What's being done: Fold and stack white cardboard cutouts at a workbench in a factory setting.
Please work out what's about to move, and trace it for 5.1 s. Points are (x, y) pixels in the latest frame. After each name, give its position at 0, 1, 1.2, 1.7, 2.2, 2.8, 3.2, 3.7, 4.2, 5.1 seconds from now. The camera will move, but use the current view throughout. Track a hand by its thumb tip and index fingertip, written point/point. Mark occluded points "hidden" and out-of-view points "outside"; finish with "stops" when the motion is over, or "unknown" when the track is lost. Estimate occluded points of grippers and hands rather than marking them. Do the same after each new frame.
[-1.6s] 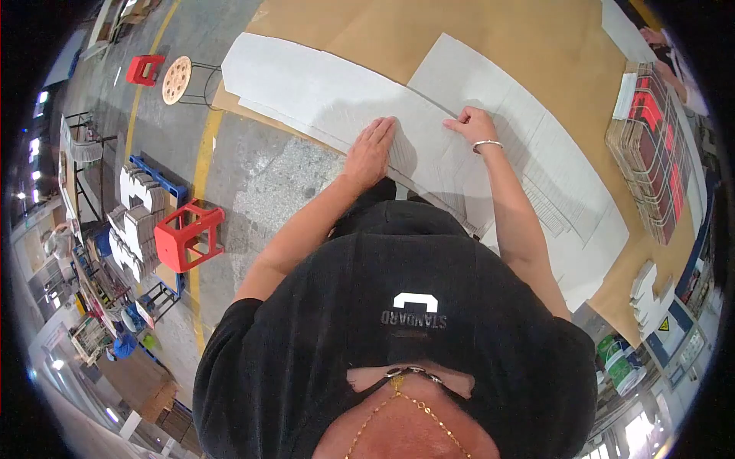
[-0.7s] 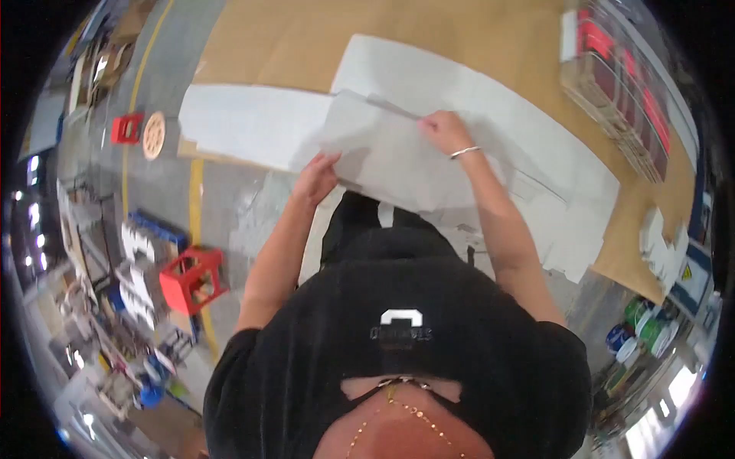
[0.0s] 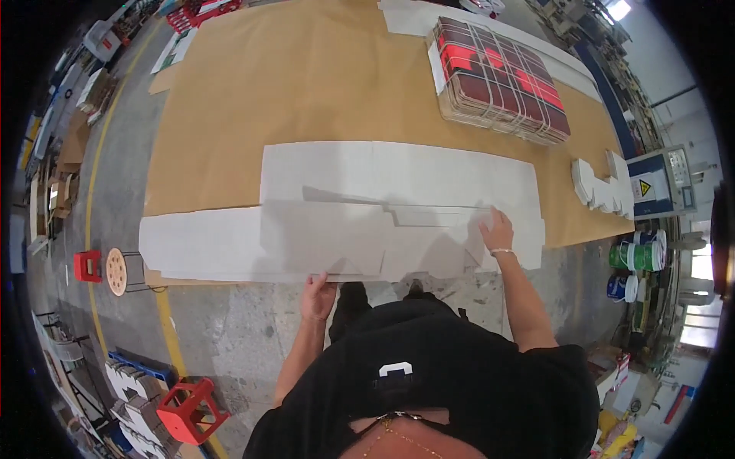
bunch of long white cardboard cutouts: (373, 241) (417, 232) (398, 236) (397, 240) (411, 235) (410, 237) (403, 240) (409, 239) (406, 238) (417, 233)
left hand: (324, 273)/(323, 265) (382, 250)/(371, 235) (341, 251)/(337, 248) (357, 253)/(347, 242) (392, 247)/(378, 227) (391, 248)/(381, 228) (375, 237)/(358, 219) (356, 249)/(343, 238) (342, 250)/(333, 245) (370, 244)/(356, 226)
right hand: (478, 225)/(489, 207) (469, 244)/(483, 220) (469, 244)/(482, 219) unknown

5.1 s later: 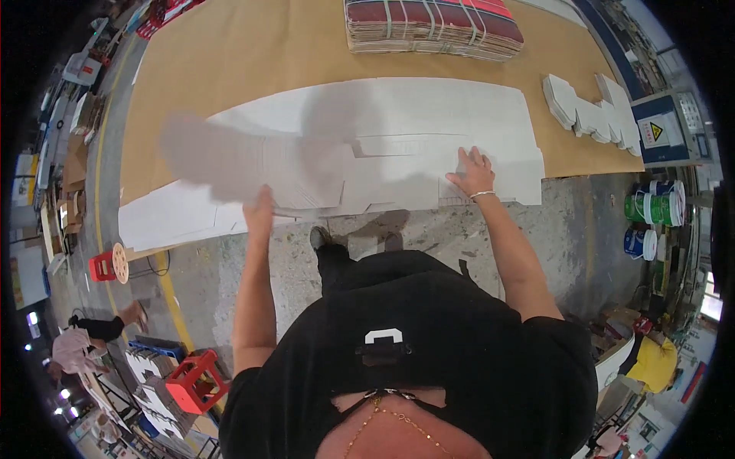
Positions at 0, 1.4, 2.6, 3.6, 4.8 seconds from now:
bunch of long white cardboard cutouts: (327, 172) (238, 195) (218, 203) (212, 198) (229, 197)
left hand: (273, 190)/(260, 176) (243, 211)/(248, 204) (226, 222)/(204, 212) (233, 209)/(213, 197) (222, 226)/(206, 210)

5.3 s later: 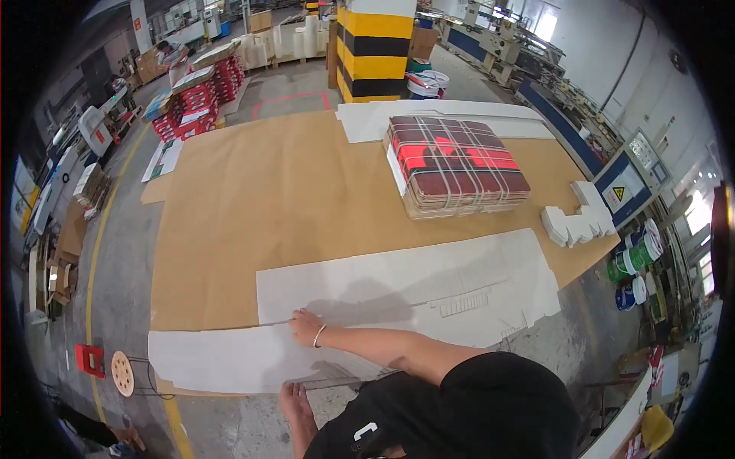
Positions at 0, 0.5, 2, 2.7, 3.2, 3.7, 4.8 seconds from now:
bunch of long white cardboard cutouts: (287, 353) (306, 350) (295, 350) (283, 357) (283, 352) stops
left hand: (285, 383)/(286, 379) (320, 377)/(300, 363) (328, 373)/(304, 361) (322, 369)/(300, 358) (320, 368)/(299, 356) (318, 369)/(295, 356) (321, 368)/(303, 352)
right hand: (295, 335)/(295, 328) (328, 327)/(330, 319) (352, 330)/(352, 317) (342, 323)/(347, 313) (339, 321)/(344, 312) (328, 323)/(337, 312) (339, 320)/(350, 311)

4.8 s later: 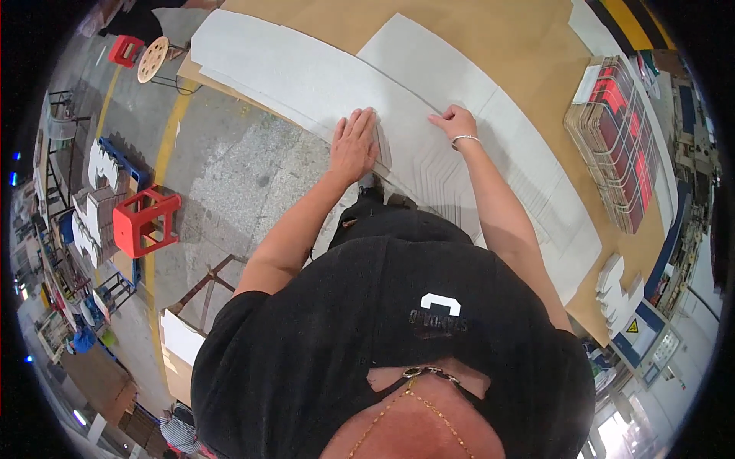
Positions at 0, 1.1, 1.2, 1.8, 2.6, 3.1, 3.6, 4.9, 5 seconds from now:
bunch of long white cardboard cutouts: (350, 95) (360, 102) (361, 102) (366, 109) (370, 110) (375, 117) (381, 120) (388, 131) (387, 131)
left hand: (373, 144)/(372, 115) (377, 148)/(386, 122) (378, 149)/(388, 124) (384, 156)/(403, 135) (392, 164)/(411, 144) (394, 165)/(414, 142) (406, 175)/(425, 154) (412, 185)/(434, 164) (413, 184)/(434, 164)
right hand: (429, 119)/(444, 122) (440, 130)/(453, 130) (442, 131)/(454, 131) (446, 135)/(459, 135) (454, 146)/(467, 145) (454, 146)/(466, 145) (462, 154)/(474, 152) (470, 167)/(482, 163) (472, 166)/(483, 161)

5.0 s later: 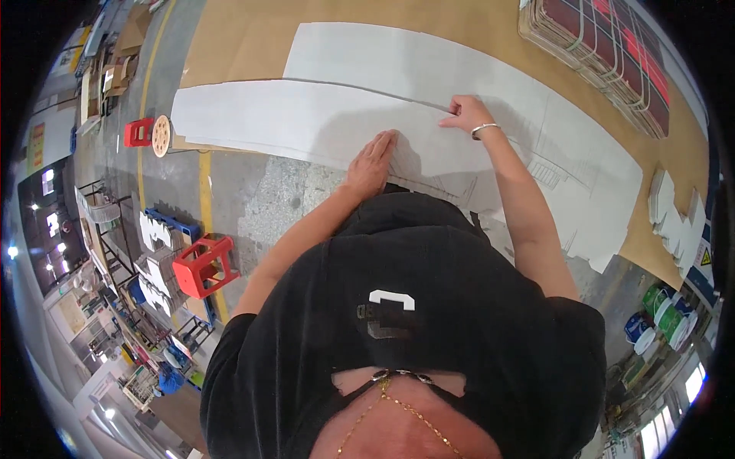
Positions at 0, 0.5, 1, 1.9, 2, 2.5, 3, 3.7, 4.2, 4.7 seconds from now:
bunch of long white cardboard cutouts: (339, 126) (342, 128) (346, 127) (352, 128) (350, 127) (351, 127) (354, 128) (359, 129) stops
left hand: (382, 164)/(393, 137) (388, 165)/(402, 140) (393, 162)/(406, 142) (396, 167)/(415, 145) (397, 167)/(414, 144) (397, 168)/(410, 144) (404, 170)/(424, 151) (406, 171)/(426, 150) (411, 173)/(428, 151) (420, 170)/(433, 151)
right hand: (442, 124)/(455, 114) (448, 124)/(462, 114) (454, 127)/(466, 117) (466, 131)/(476, 123) (467, 131)/(477, 125) (465, 130)/(476, 127) (472, 132)/(483, 126) (476, 134)/(488, 129) (475, 132)/(487, 128) (487, 134)/(499, 131)

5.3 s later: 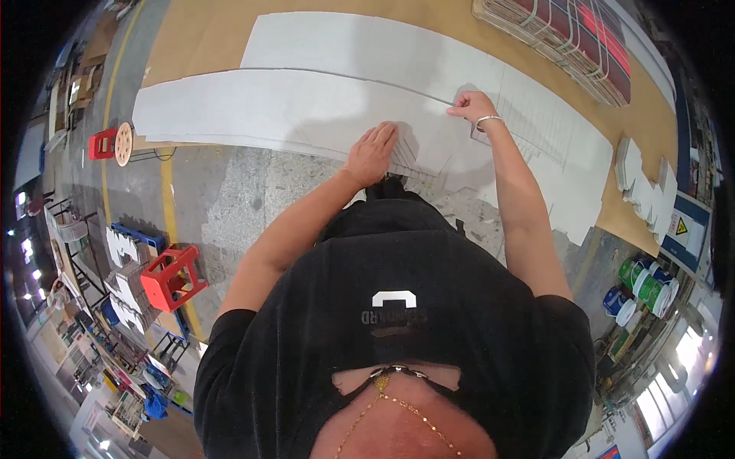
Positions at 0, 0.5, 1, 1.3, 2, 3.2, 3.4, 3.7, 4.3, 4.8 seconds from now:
bunch of long white cardboard cutouts: (318, 112) (320, 113) (319, 114) (322, 113) (340, 118) (400, 139) (400, 139) (400, 139) (400, 139) (336, 111)
left hand: (386, 151)/(395, 130) (394, 155)/(403, 134) (397, 156)/(404, 136) (397, 153)/(407, 136) (411, 159)/(414, 133) (545, 224)/(543, 226) (529, 224)/(529, 225) (522, 216)/(524, 213) (454, 183)/(454, 177) (404, 163)/(408, 155)
right hand: (449, 111)/(461, 110) (452, 113)/(464, 111) (455, 114)/(465, 110) (458, 116)/(466, 111) (454, 118)/(464, 102) (585, 131)/(579, 116) (581, 125)/(575, 108) (575, 118)/(567, 102) (520, 67)/(514, 60) (477, 43)/(474, 39)

